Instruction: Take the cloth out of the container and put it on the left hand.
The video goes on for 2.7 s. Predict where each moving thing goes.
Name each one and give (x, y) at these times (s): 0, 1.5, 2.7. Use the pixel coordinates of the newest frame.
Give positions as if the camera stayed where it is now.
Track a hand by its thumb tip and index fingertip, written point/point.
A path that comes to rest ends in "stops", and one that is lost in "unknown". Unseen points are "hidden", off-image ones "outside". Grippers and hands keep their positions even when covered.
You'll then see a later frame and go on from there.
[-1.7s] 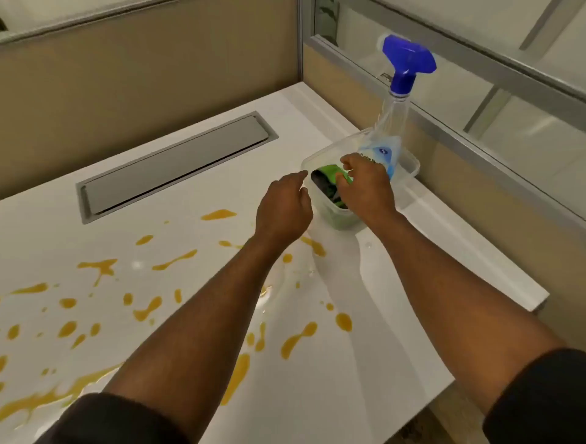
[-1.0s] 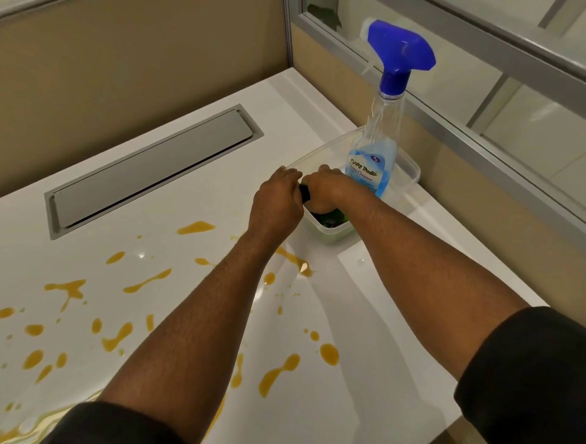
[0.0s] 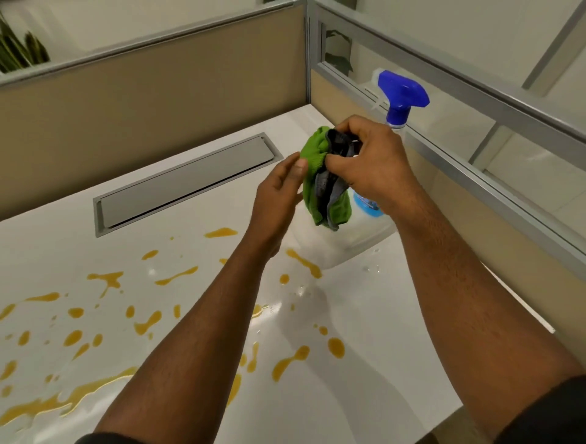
green cloth with grey edge: (326, 179) outside (71, 374)
left hand: (304, 167)/(304, 156) outside (17, 357)/(38, 326)
right hand: (321, 156)/(325, 141) outside (63, 313)/(73, 327)

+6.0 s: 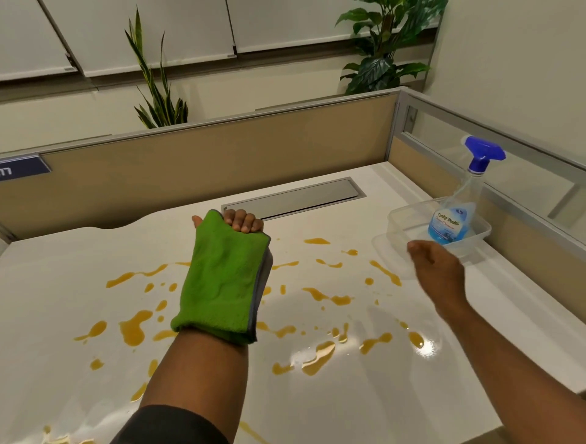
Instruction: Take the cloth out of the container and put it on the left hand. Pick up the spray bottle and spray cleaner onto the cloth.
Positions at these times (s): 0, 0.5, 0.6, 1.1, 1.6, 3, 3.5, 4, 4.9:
green cloth with grey edge: (224, 279) (222, 282) (221, 283) (219, 286) (149, 305) hidden hidden (129, 289) (143, 281)
spray bottle with blue trigger head: (463, 199) (464, 196) (464, 194) (456, 145) (251, 311) (115, 436) (132, 413) (156, 389) outside
right hand: (416, 242)/(418, 244) (457, 183)/(477, 181) (452, 175)/(465, 175) (441, 104)/(447, 95) (237, 262)/(239, 243) (116, 337)/(126, 341) (113, 329)/(122, 337) (118, 314)/(133, 315) (125, 373)/(145, 373)

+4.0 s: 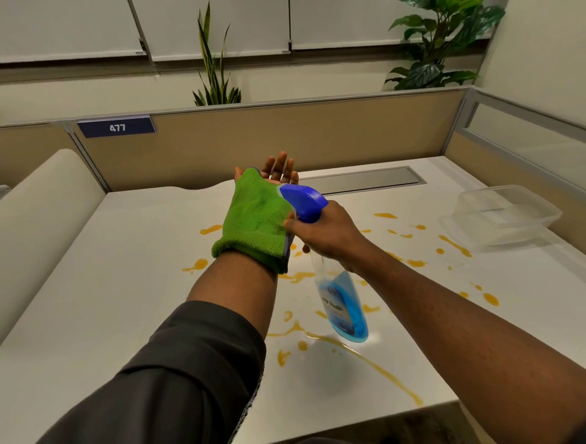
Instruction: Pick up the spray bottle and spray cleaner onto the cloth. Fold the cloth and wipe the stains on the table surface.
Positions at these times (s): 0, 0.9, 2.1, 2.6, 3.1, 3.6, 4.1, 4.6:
green cloth with grey edge: (256, 222) (265, 217) (339, 227) (339, 225) (339, 230) (342, 254) (333, 261) (342, 255)
spray bottle with blue trigger head: (330, 273) (355, 305) outside outside outside stops
left hand: (241, 164)/(277, 160) (258, 165)/(288, 156) (341, 179)/(365, 179) (344, 178)/(366, 176) (342, 176)/(368, 174) (351, 183)/(381, 187) (334, 189)/(358, 197) (316, 209)/(338, 229)
right hand: (290, 220)/(295, 225) (314, 255)/(323, 259) outside outside outside (401, 230)/(388, 250) (370, 240)/(372, 243) (359, 223)/(357, 226)

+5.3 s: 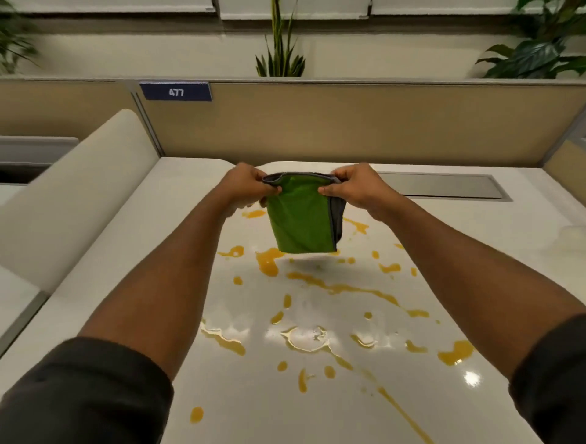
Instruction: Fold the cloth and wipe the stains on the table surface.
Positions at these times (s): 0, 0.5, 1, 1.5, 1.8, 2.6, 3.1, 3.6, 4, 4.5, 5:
green cloth with grey edge: (305, 212) (257, 199) (250, 234) (255, 238) (258, 237) (283, 235) (278, 241) (310, 236) (330, 239) (330, 253) (289, 267)
left hand: (278, 190)/(274, 195) (232, 202)/(236, 198) (199, 249)/(189, 235) (189, 250)/(181, 241) (190, 251)/(181, 241) (186, 252)/(180, 241) (189, 251)/(181, 241) stops
right hand: (319, 191)/(324, 192) (276, 201)/(270, 194) (250, 261)/(255, 236) (232, 231)/(250, 213) (233, 223)/(253, 208) (260, 225)/(264, 212) (257, 232)/(258, 218) (289, 225)/(293, 210) (311, 232)/(312, 217) (320, 244)/(316, 228) (275, 262)/(270, 246)

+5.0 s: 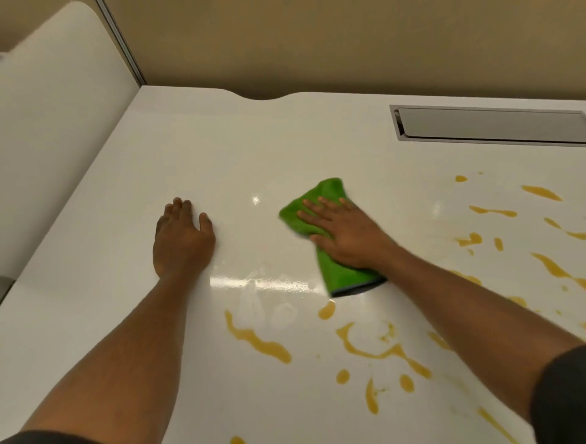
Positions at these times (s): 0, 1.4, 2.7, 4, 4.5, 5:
green cloth with grey edge: (333, 238) (294, 285) (330, 312) (239, 439) (310, 438) (374, 426)
left hand: (200, 215)/(184, 203) (177, 295)/(167, 271) (172, 311)/(160, 283) (163, 315)/(160, 283) (165, 320)/(166, 287) (268, 291)/(270, 261)
right hand: (314, 232)/(305, 210) (261, 285)/(253, 253) (290, 300)/(291, 266) (191, 439)/(195, 382) (280, 431)/(279, 375) (338, 417)/(330, 361)

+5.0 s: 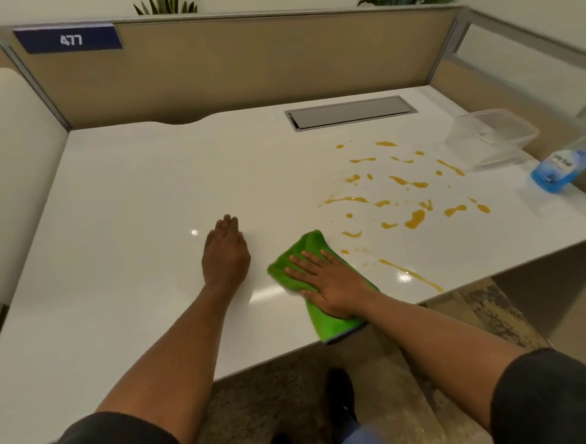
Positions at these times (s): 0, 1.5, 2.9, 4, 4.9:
green cloth with grey edge: (323, 286) (351, 220) (336, 166) (351, 180) (405, 170)
left hand: (235, 236)/(230, 219) (274, 207)/(264, 194) (274, 207)/(264, 194) (271, 208)/(262, 193) (314, 185)/(302, 175)
right hand: (302, 288)/(288, 264) (345, 215)/(331, 201) (320, 166)/(316, 153) (338, 178)/(330, 163) (393, 161)/(395, 149)

